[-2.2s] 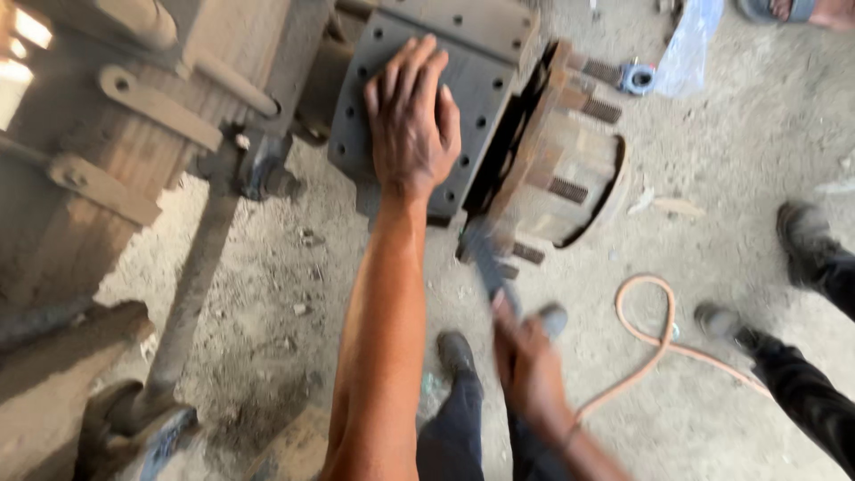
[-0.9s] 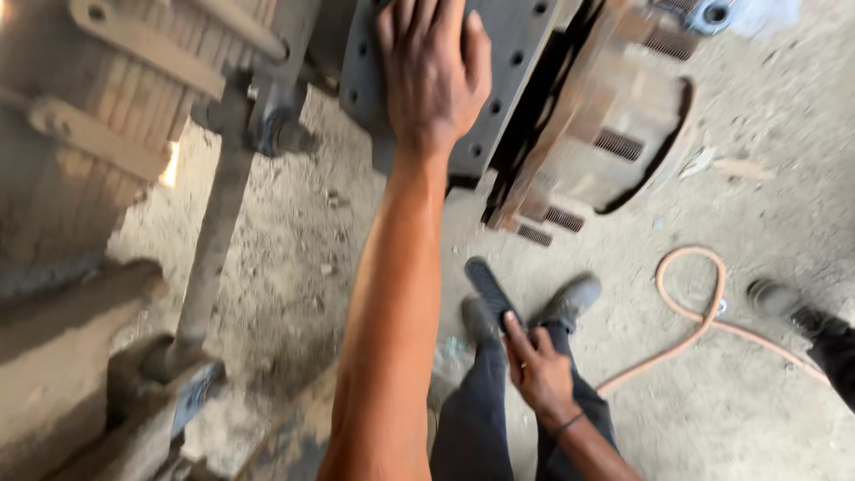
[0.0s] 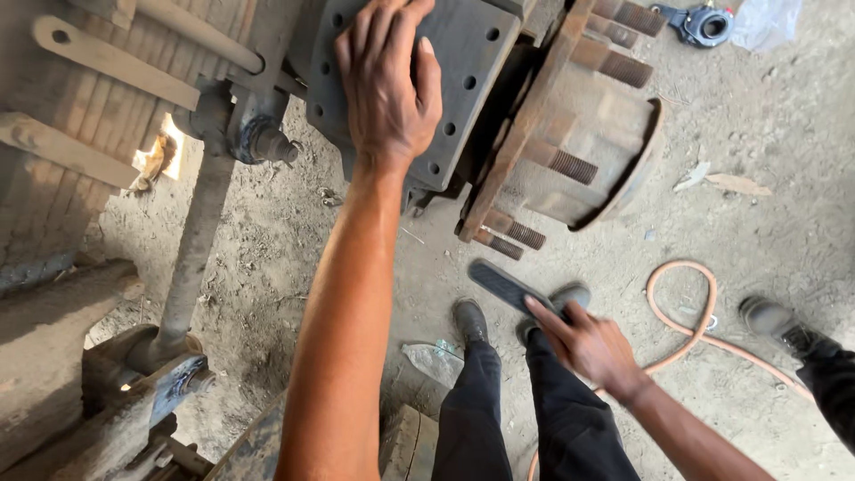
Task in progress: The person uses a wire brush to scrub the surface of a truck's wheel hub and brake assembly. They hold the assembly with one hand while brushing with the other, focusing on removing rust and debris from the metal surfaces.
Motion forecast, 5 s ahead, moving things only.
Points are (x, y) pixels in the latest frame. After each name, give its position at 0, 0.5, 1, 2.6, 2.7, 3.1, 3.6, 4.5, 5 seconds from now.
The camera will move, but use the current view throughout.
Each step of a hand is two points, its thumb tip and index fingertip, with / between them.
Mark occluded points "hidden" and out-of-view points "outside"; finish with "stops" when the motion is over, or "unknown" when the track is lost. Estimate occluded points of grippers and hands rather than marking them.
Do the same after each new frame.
black-handled wire brush: (510, 291) (490, 321) (474, 263) (402, 292) (405, 284) (451, 186) (447, 185) (451, 187) (439, 236)
rusty studded wheel hub: (568, 134) (568, 134) (568, 134) (568, 134) (568, 134) (555, 126) (546, 124) (541, 118) (541, 132)
left hand: (424, 38)/outside (428, 38)/outside (411, 71)/(415, 31) (421, 328)/(432, 323) (421, 322)/(426, 316) (443, 233)/(423, 204) (453, 214)/(427, 180) (455, 218)/(430, 187) (446, 263)/(420, 237)
right hand: (536, 316)/(514, 280) (526, 326)/(504, 294) (517, 312)/(495, 281) (502, 337)/(504, 299) (576, 228)/(574, 224) (596, 90)/(598, 87) (584, 99)/(587, 94) (575, 107)/(581, 103) (577, 110)/(585, 103)

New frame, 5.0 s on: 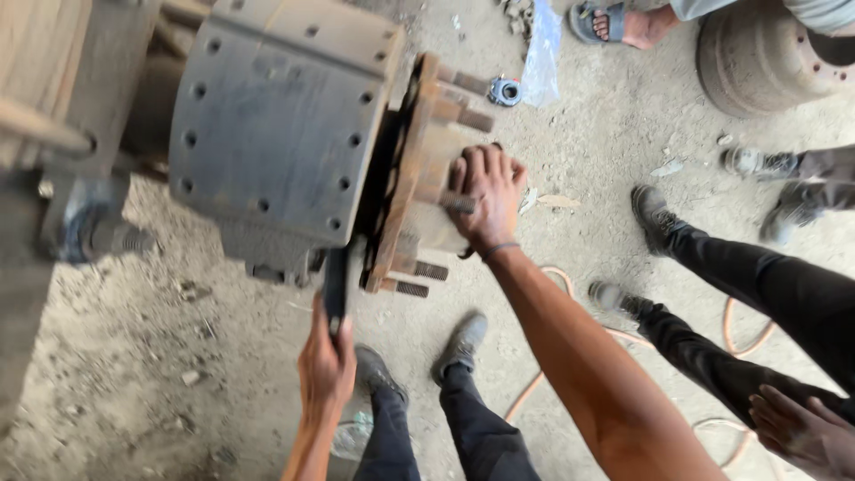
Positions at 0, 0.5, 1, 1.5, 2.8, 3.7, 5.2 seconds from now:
black-handled wire brush: (337, 287) (302, 430) (342, 361) (536, 31) outside (368, 109) (343, 169)
rusty studded wheel hub: (427, 180) (409, 165) (406, 171) (316, 151) (324, 108) (391, 164) (276, 242)
left hand: (345, 317)/(316, 290) (337, 439)/(316, 442) (415, 377)/(386, 387) (548, 114)/(523, 98) (332, 70)/(286, 70) (477, 184)/(479, 194) (417, 155)/(421, 176)
right hand: (458, 160)/(466, 151) (445, 148)/(457, 134) (447, 157)/(450, 133) (534, 84)/(507, 104) outside (381, 79)/(371, 80) (337, 140)/(326, 153)

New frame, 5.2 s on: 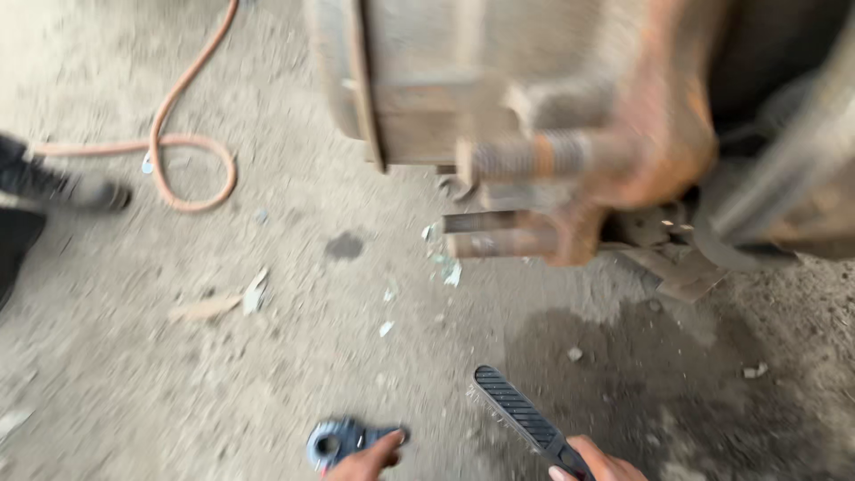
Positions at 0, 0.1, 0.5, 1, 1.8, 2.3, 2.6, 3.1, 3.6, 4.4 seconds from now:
black-handled wire brush: (524, 414) (543, 399) (702, 270) (686, 194) (718, 154) (691, 182) (699, 110) (702, 113) (666, 173) (707, 140)
rusty studded wheel hub: (521, 94) (521, 94) (521, 94) (521, 94) (521, 94) (521, 94) (521, 94) (521, 94) (521, 94) (534, 8)
left hand: (415, 453)/(401, 418) (413, 430)/(411, 405) (604, 351)/(596, 290) (597, 370)/(585, 306) (546, 355)/(521, 297) (538, 343)/(515, 288) (559, 356)/(540, 301) (561, 339)/(543, 287) (532, 310)/(513, 263) outside

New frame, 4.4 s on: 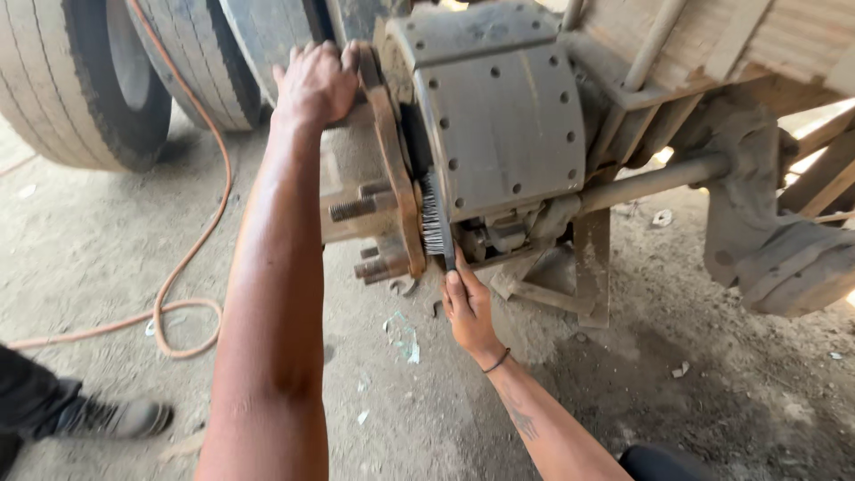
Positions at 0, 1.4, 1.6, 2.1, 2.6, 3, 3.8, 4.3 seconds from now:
black-handled wire brush: (440, 224) (459, 284) (463, 291) (406, 206) (413, 202) (402, 208) (393, 229) (390, 199)
rusty studded wheel hub: (358, 174) (365, 192) (356, 201) (349, 183) (345, 172) (325, 169) (317, 178) (310, 171)
left hand: (349, 52)/(334, 57) (413, 291)/(390, 277) (400, 285)/(375, 275) (353, 148)/(331, 145) (346, 123)/(322, 121) (330, 122)/(308, 113) (321, 115)/(295, 101) (315, 116)/(293, 107)
right hand: (453, 282)/(452, 247) (463, 336)/(470, 305) (468, 340)/(474, 307) (432, 264)/(424, 250) (433, 276)/(435, 245) (415, 277)/(425, 244) (391, 272)/(399, 242) (387, 265)/(400, 233)

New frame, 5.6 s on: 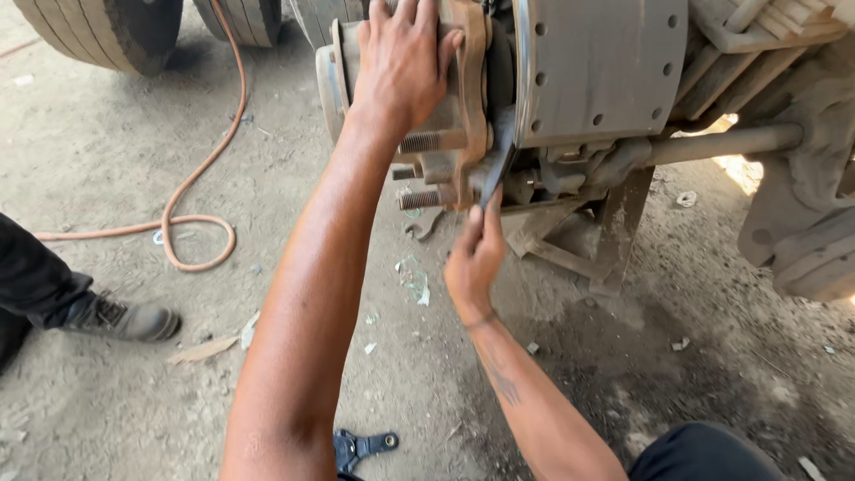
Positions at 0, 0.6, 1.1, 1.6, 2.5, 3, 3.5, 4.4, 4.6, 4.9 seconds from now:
black-handled wire brush: (497, 160) (504, 165) (501, 152) (508, 156) (504, 151) (500, 185) (503, 193) (500, 158) (500, 145) (497, 146)
rusty studded wheel hub: (414, 100) (426, 108) (437, 99) (441, 97) (434, 104) (435, 98) (431, 100) (421, 96) (417, 96) (413, 94)
left hand: (454, 35)/(430, 7) (461, 43)/(432, 24) (466, 29)/(432, 19) outside (446, 1)/outside outside outside outside outside outside
right hand: (476, 217)/(495, 185) (506, 229)/(516, 196) (507, 232)/(516, 202) (515, 230)/(524, 199) (508, 225)/(515, 191) (509, 232)/(516, 203) (512, 214)/(504, 199) (506, 206)/(503, 180) (504, 205)/(494, 194) (502, 212)/(497, 192)

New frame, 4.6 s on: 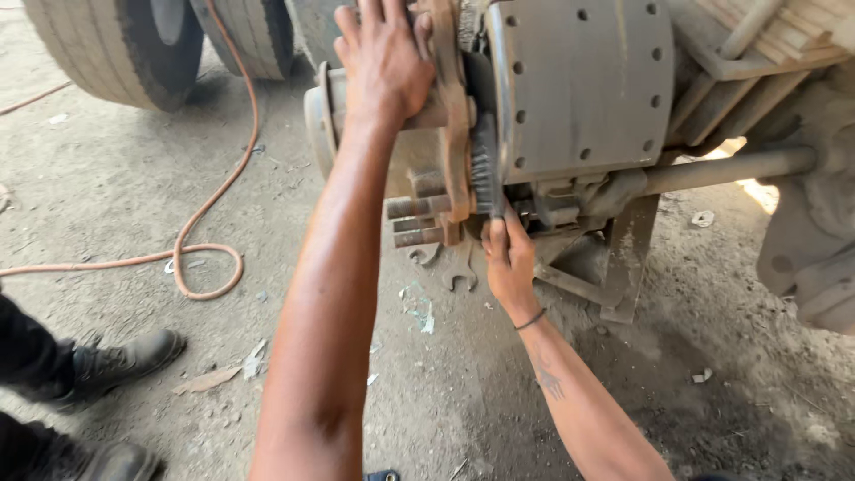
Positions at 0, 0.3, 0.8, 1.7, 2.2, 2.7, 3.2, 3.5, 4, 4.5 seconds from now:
black-handled wire brush: (488, 171) (486, 172) (488, 153) (485, 198) (478, 129) (478, 152) (472, 134) (478, 162) (473, 119) (485, 163)
rusty studded wheel hub: (401, 127) (397, 126) (402, 122) (402, 126) (394, 117) (383, 106) (386, 122) (388, 123) (381, 115) (387, 100)
left hand: (421, 21)/outside (422, 16)/outside (423, 16)/outside (432, 75)/(407, 65) (426, 81)/(403, 71) (422, 82)/(399, 67) (420, 90)/(399, 75) (424, 92)/(402, 75) (425, 96)/(403, 79) (431, 107)/(409, 82)
right hand: (494, 231)/(484, 219) (493, 237)/(488, 216) (497, 223)/(490, 201) (493, 217)/(482, 209) (490, 198)/(479, 189) (488, 194)/(480, 183) (482, 189)/(473, 192) (482, 188)/(472, 184) (488, 190)/(476, 195) (491, 192)/(482, 175)

